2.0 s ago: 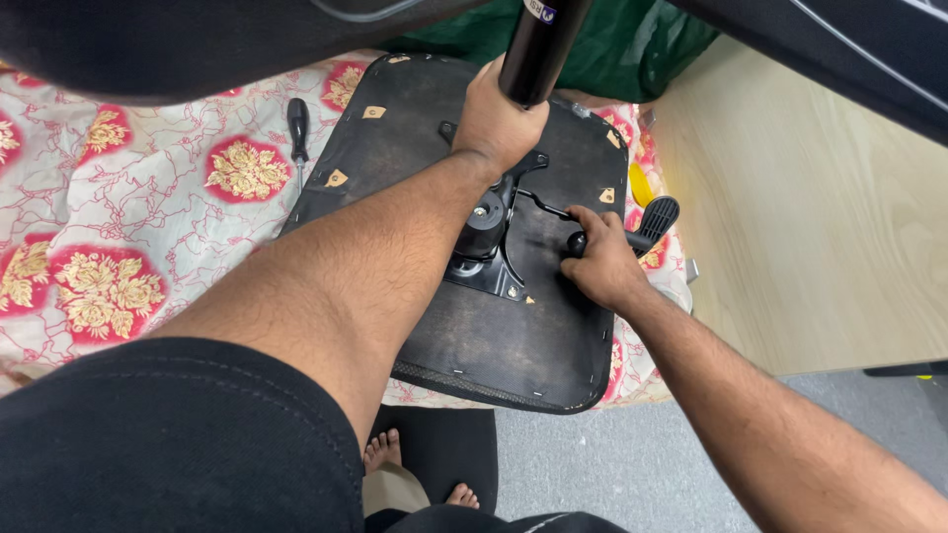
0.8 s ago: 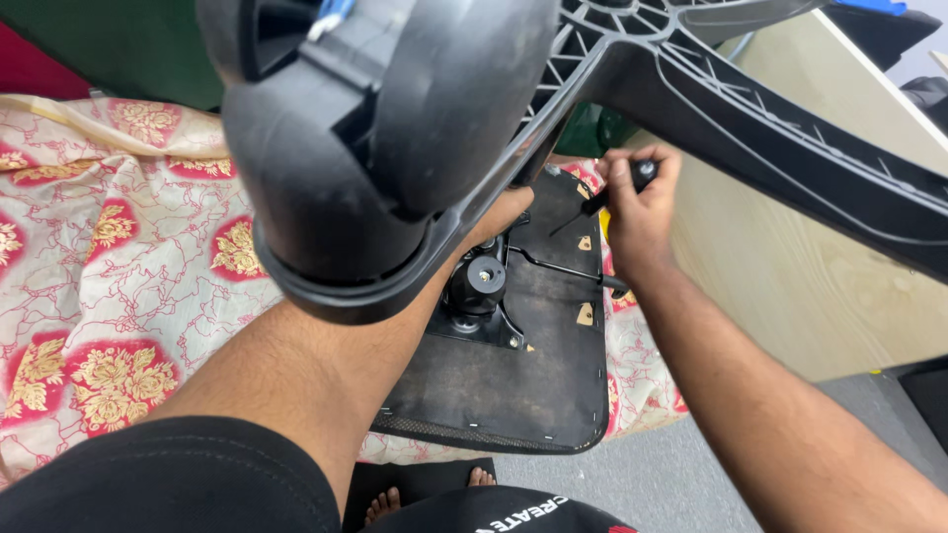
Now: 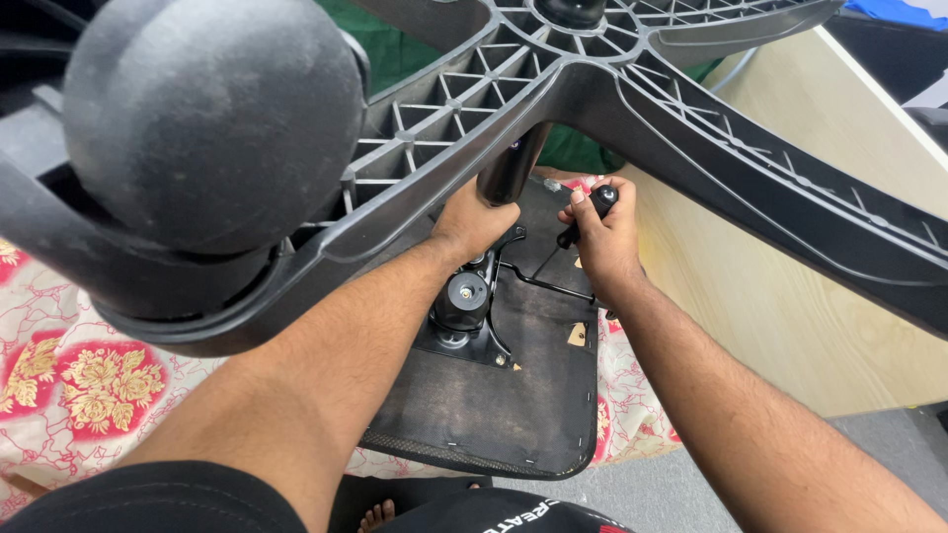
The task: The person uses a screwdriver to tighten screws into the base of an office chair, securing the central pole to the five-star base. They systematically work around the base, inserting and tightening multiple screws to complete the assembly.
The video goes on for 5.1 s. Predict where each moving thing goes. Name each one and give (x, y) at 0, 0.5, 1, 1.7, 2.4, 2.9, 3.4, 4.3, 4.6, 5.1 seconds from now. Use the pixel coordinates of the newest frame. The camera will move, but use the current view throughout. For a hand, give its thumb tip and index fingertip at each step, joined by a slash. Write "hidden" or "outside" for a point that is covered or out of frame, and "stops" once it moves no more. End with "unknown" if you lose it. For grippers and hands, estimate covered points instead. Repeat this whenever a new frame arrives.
black-handled screwdriver: (578, 225) (572, 225) (571, 226) (568, 223) (560, 220) (550, 213) hidden hidden hidden hidden
left hand: (512, 206)/(505, 174) (449, 213)/(433, 216) (414, 206)/(408, 197) (399, 177)/(394, 171) stops
right hand: (576, 193)/(592, 187) (571, 195)/(587, 187) (571, 195)/(587, 187) (564, 194)/(580, 188) (558, 193)/(571, 186) (545, 198)/(565, 181) (523, 111)/(519, 101) (511, 99)/(480, 97) (496, 95)/(467, 89) (482, 103)/(476, 95)

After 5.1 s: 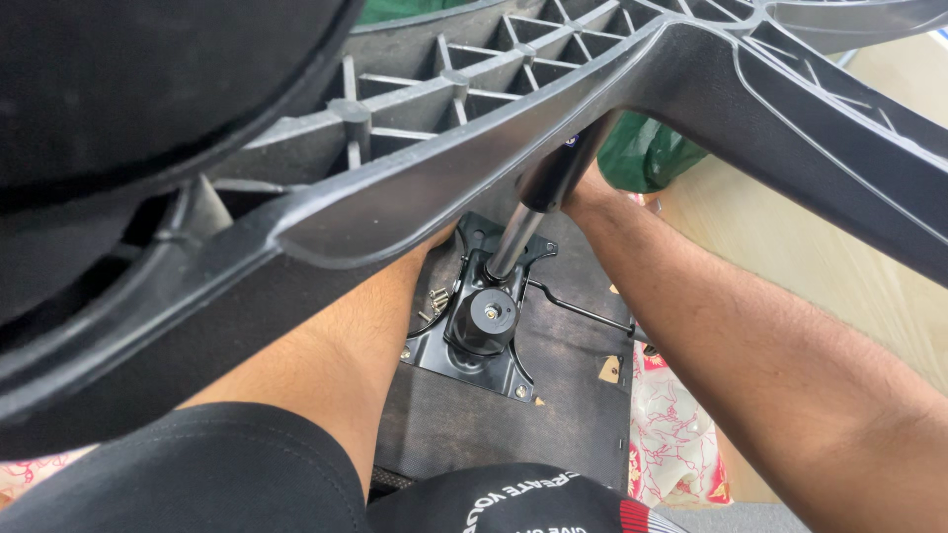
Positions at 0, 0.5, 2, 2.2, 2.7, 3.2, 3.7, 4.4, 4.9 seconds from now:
black-handled screwdriver: hidden hidden hidden hidden hidden (595, 176) (653, 265) (692, 340) (689, 336)
left hand: (444, 201)/(440, 189) (445, 202)/(440, 190) (438, 207)/(432, 194) (439, 208)/(434, 194) (445, 215)/(440, 202) (457, 221)/(450, 214) (457, 214)/(459, 209) (450, 225)/(446, 226) (446, 225)/(453, 217)
right hand: (536, 126)/(530, 116) (528, 152)/(519, 135) (558, 137)/(546, 128) (565, 125)/(544, 121) (534, 138)/(516, 144) (609, 152)/(607, 148) (685, 256)/(712, 242) (732, 342)/(761, 323) (723, 337)/(751, 314)

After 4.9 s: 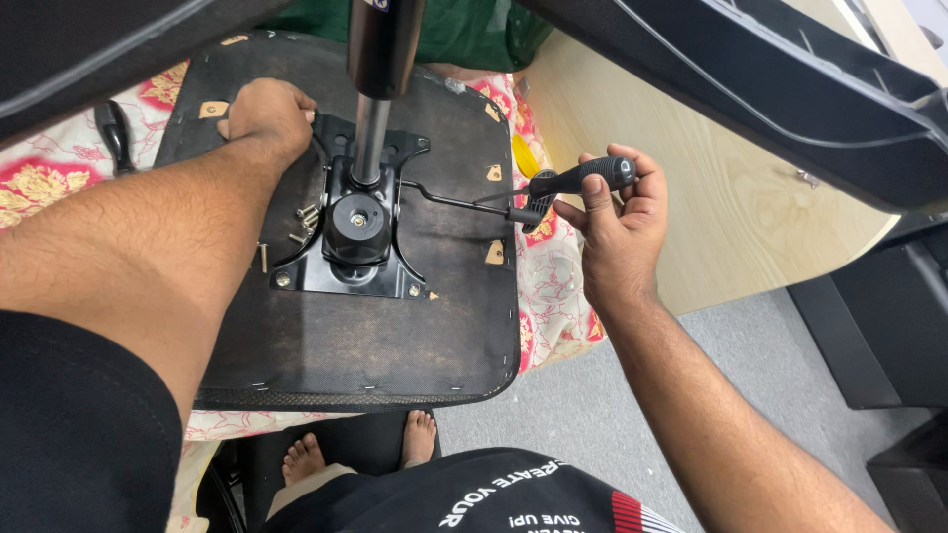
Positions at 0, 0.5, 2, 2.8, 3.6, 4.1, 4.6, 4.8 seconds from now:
black-handled screwdriver: (563, 182) (575, 207) (459, 81) (475, 100) (528, 85) (555, 118) (571, 176) (564, 184)
left hand: (307, 116)/(314, 107) (276, 171)/(264, 141) (410, 75)/(393, 48) (411, 78)/(378, 33) (371, 108)/(345, 70) (308, 95)/(280, 48) (281, 287)/(276, 249) (288, 265)/(295, 241)
right hand: (590, 175)/(613, 150) (627, 177)/(624, 176) (458, 49)/(479, 34) (461, 85)/(488, 71) (542, 54)/(567, 52) (584, 88)/(609, 81) (599, 149)/(624, 144) (589, 154)/(613, 147)

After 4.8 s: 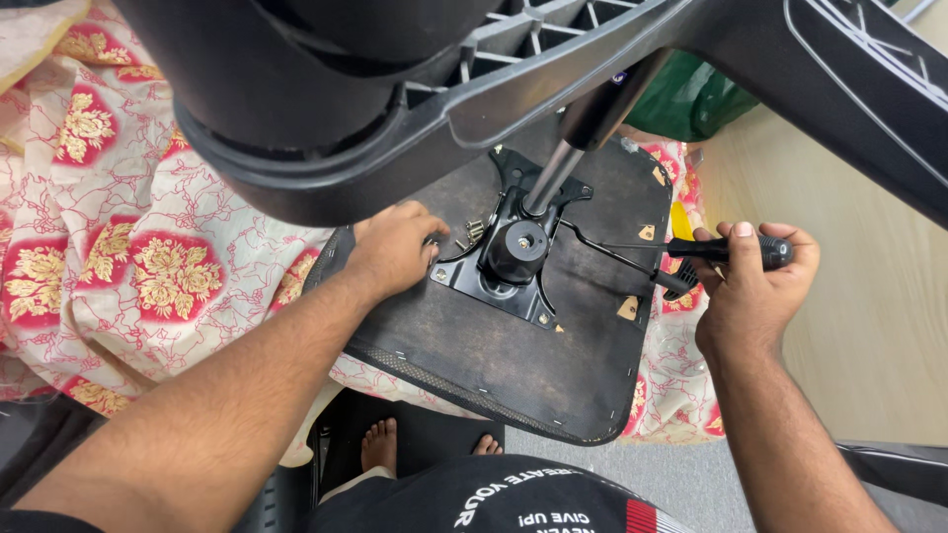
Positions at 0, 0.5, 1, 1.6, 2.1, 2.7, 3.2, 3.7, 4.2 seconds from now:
black-handled screwdriver: (708, 250) (704, 251) (740, 242) (629, 227) (636, 199) (619, 173) (610, 176) (608, 173) (692, 149)
small metal screw: hidden hidden (488, 175) (582, 217) (582, 208) hidden hidden hidden (592, 196)
left hand: (436, 255)/(447, 238) (457, 244)/(458, 245) (485, 181)/(484, 181) (576, 218)/(575, 215) (576, 212)/(571, 204) (587, 175)/(571, 150) (586, 178)/(567, 163) stops
right hand: (744, 229)/(772, 228) (739, 228)/(767, 228) (732, 221)/(768, 209) (582, 227)/(591, 209) (609, 206)/(611, 188) (604, 187)/(614, 178) (599, 193)/(606, 184) (583, 190)/(607, 185) (696, 127)/(718, 94)

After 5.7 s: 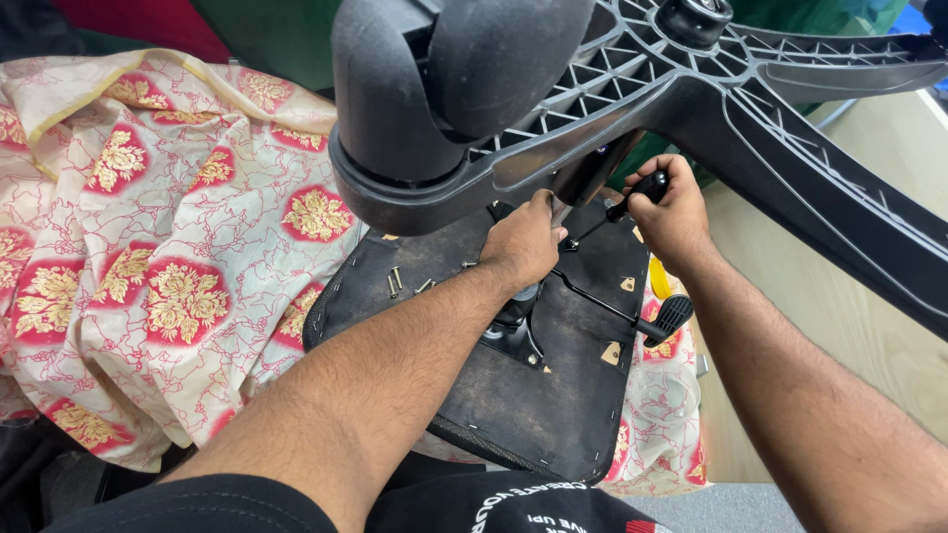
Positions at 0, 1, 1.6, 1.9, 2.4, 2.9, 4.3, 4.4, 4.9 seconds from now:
right hand: (635, 198)/(643, 172) (658, 183)/(664, 170) (624, 186)/(625, 172) (614, 192)/(612, 168) (631, 189)/(630, 172) (624, 190)/(625, 171) (636, 193)/(649, 188) (637, 186)/(649, 180) (619, 171)/(617, 171)

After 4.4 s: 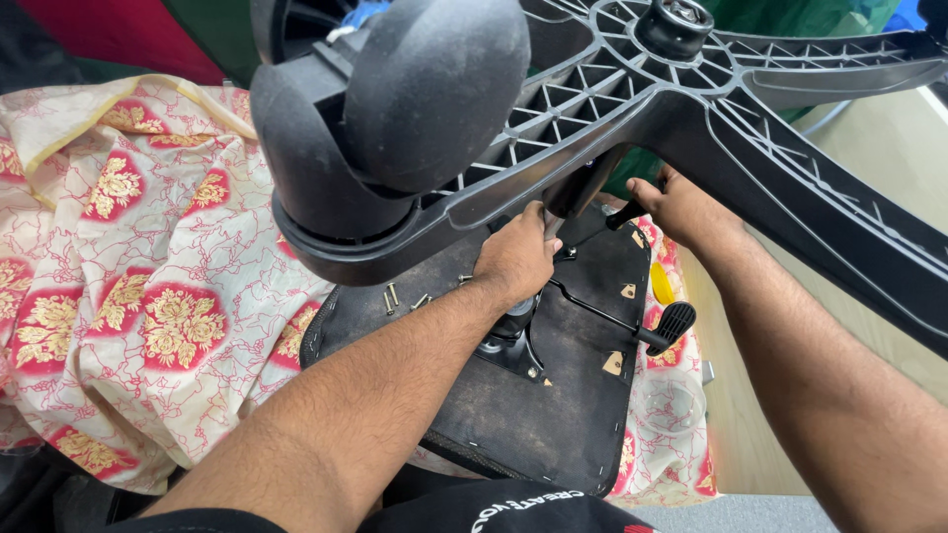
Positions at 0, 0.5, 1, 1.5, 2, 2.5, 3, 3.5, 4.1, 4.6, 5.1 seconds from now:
black-handled screwdriver: (628, 213) (614, 203) (615, 209) (604, 202) (618, 206) (619, 210) (624, 212) (610, 212) (622, 215) (611, 210) (607, 213)
right hand: (634, 189)/(647, 181) (616, 174)/(614, 173) (627, 196)/(624, 172) (601, 166)/(599, 170) (615, 186)/(621, 180) (626, 204)/(631, 181) (634, 199)/(643, 183) (606, 191)/(617, 183) (642, 196)/(640, 177) (621, 179)/(630, 168) (614, 182)/(629, 169)

